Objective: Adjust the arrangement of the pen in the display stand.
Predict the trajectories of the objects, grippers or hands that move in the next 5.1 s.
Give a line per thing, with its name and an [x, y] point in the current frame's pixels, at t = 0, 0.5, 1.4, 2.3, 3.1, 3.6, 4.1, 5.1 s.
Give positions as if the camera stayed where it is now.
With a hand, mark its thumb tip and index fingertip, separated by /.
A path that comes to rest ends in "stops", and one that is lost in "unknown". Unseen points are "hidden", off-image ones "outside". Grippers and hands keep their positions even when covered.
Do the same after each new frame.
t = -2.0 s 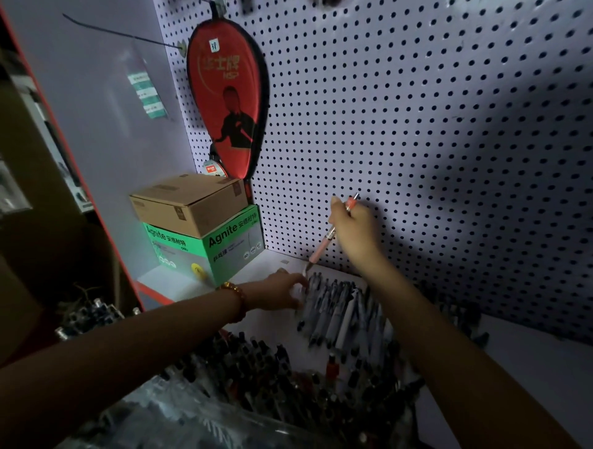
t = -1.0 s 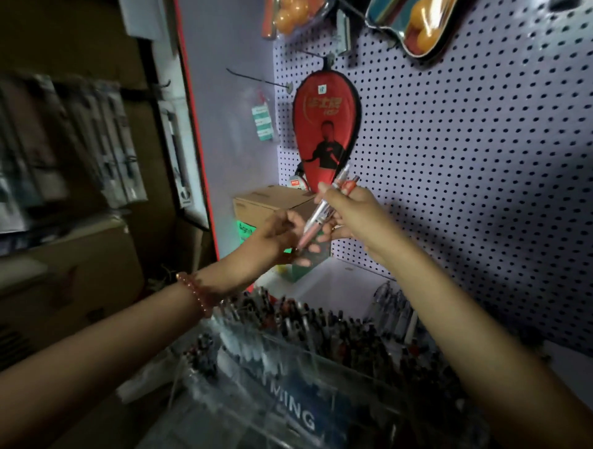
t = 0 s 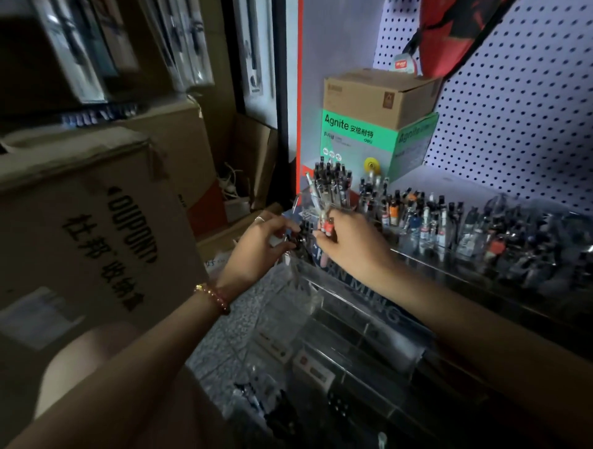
pink pen with orange top: [326, 239] [314, 253] hidden hidden hidden hidden hidden hidden
bunch of grey-grip pens: hidden hidden hidden hidden hidden hidden [496, 182] [394, 173]
left hand: [292, 247]/[299, 229] [300, 240]/[299, 225] [302, 244]/[303, 230] [300, 221]/[307, 203] [501, 212]/[498, 204] [489, 227]/[481, 220] [483, 196]/[467, 186] [338, 169]/[344, 197]
right hand: [314, 228]/[324, 232] [296, 257]/[316, 242] [318, 245]/[322, 229] [323, 207]/[327, 206] [587, 140]/[591, 145] [559, 168]/[548, 177] [572, 158]/[574, 176] [395, 153]/[402, 180]

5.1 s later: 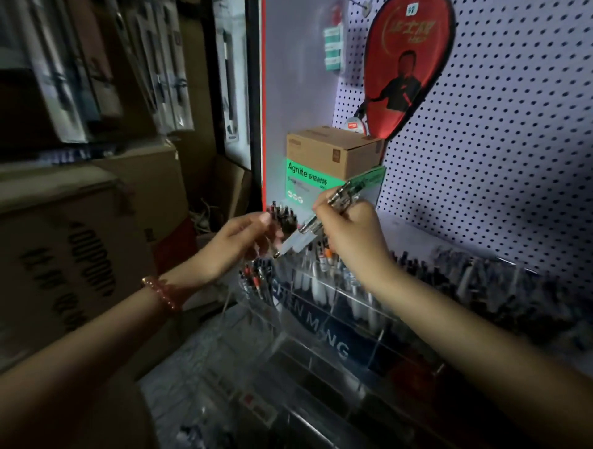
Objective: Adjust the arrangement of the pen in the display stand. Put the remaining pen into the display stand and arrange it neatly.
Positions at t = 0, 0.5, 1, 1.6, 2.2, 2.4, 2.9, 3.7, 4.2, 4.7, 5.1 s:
bunch of grey-grip pens: [318, 220] [281, 253] [274, 276] [266, 278] hidden hidden hidden hidden hidden hidden hidden
left hand: [272, 215]/[280, 239] [256, 267]/[248, 273] [266, 281]/[268, 263] [252, 273]/[257, 262] [262, 285]/[260, 265] [256, 286]/[260, 264] [261, 287]/[260, 271] [252, 273]/[258, 263] [258, 270]/[262, 264] [238, 263]/[251, 259] [256, 269]/[262, 249]
right hand: [317, 204]/[325, 226] [269, 255]/[273, 246] [265, 279]/[270, 274] [257, 286]/[269, 265] [272, 291]/[272, 272] [275, 294]/[271, 282] [276, 297]/[271, 290] [259, 289]/[268, 280] [270, 281]/[265, 262] [284, 300]/[270, 273] [273, 302]/[256, 264]

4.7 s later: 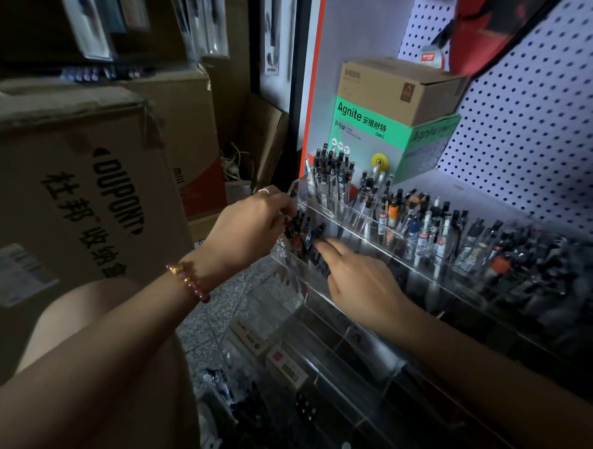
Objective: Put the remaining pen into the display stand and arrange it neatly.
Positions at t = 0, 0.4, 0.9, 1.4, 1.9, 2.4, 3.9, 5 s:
bunch of black-topped pens: hidden hidden hidden hidden hidden hidden outside [334, 218]
left hand: [279, 213]/[294, 210] [298, 223]/[306, 201] [301, 234]/[304, 208] [351, 158]/[367, 143] outside [527, 249]/[523, 237] outside [295, 242]/[298, 230]
right hand: [329, 261]/[314, 229] [315, 262]/[298, 217] [308, 257]/[307, 226] [407, 100]/[389, 101] outside outside outside [319, 212]/[324, 213]

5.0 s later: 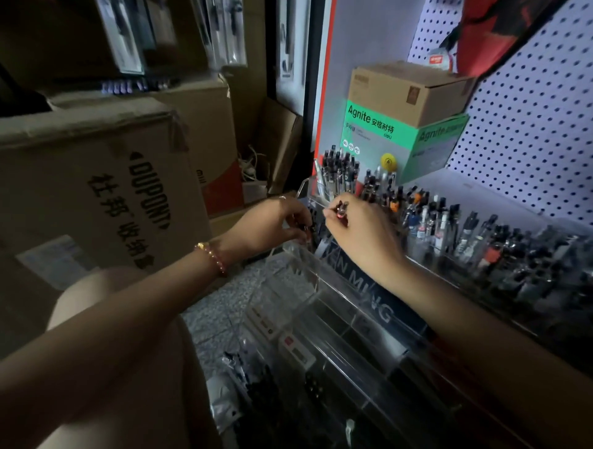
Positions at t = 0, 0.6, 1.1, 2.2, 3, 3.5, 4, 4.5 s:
bunch of black-topped pens: [340, 213] [316, 228] hidden hidden hidden hidden hidden hidden
clear grey pen: hidden hidden hidden hidden [485, 256] [519, 174] [544, 159] outside
white-grip pen: hidden hidden hidden hidden hidden [526, 254] [567, 203] [592, 137]
left hand: [304, 236]/[307, 225] [309, 239]/[313, 217] [320, 229]/[328, 220] [471, 131]/[480, 136] [495, 252]/[503, 246] [515, 184]/[515, 183] [541, 157]/[546, 174] outside
right hand: [326, 207]/[331, 209] [325, 232]/[324, 206] [325, 242]/[322, 230] [586, 63]/[561, 61] outside/[581, 221] [547, 244]/[514, 242] [572, 205]/[550, 204] outside/[581, 106]

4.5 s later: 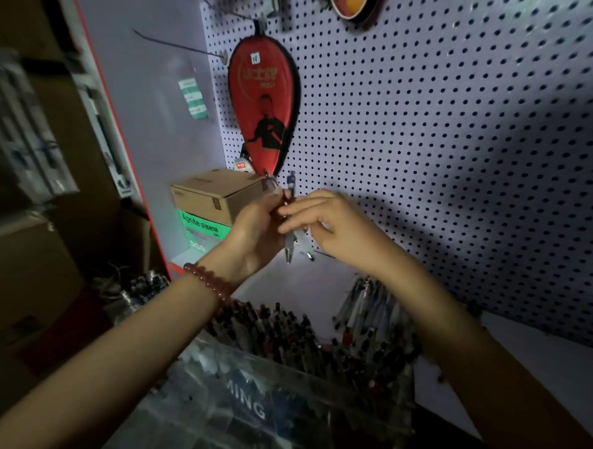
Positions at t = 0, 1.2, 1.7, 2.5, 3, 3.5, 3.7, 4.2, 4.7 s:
clear grey pen: [290, 218] [141, 343] [150, 350] hidden hidden hidden hidden hidden hidden
white-grip pen: [298, 236] [141, 343] [150, 350] hidden hidden hidden hidden hidden hidden
left hand: [284, 185]/[298, 193] [132, 378]/[140, 360] [140, 373]/[142, 348] [134, 345]/[141, 336] [145, 366]/[147, 337] [148, 374]/[142, 360] [141, 368]/[133, 352] [138, 366]/[138, 356] [144, 368]/[155, 353]
right hand: [313, 218]/[279, 220] [125, 342]/[149, 356] [135, 366]/[158, 351] [145, 359]/[152, 337] [157, 365]/[156, 337] [149, 353]/[159, 341] [155, 349]/[159, 339] [165, 372]/[174, 365] [170, 354]/[169, 356]

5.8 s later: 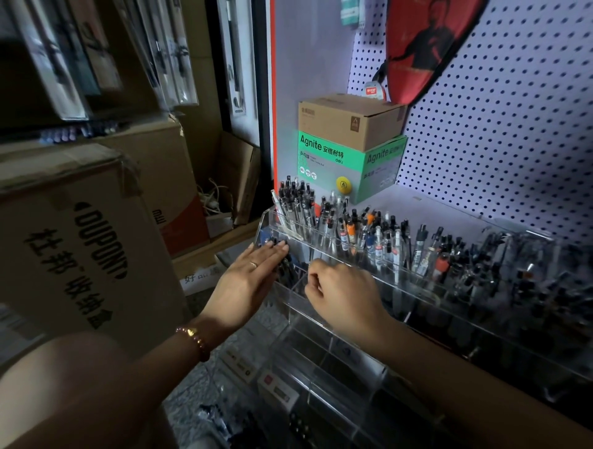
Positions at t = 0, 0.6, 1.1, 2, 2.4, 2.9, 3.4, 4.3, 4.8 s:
pair of white and clear pens: hidden hidden hidden [577, 252] outside [452, 167] [365, 246] [317, 274] hidden
left hand: [275, 270]/[284, 244] [303, 196]/[322, 194] [508, 174]/[537, 182] [525, 205]/[546, 217] [574, 136]/[586, 165] [464, 146]/[490, 151] [376, 273]/[381, 261] [312, 300]/[313, 263] [306, 285]/[309, 258]
right hand: [307, 271]/[309, 274] [339, 210]/[336, 216] [565, 126]/[544, 134] [571, 257]/[571, 260] outside [460, 227]/[414, 213] [361, 243]/[360, 247] [307, 275]/[319, 283] [317, 283]/[312, 270]

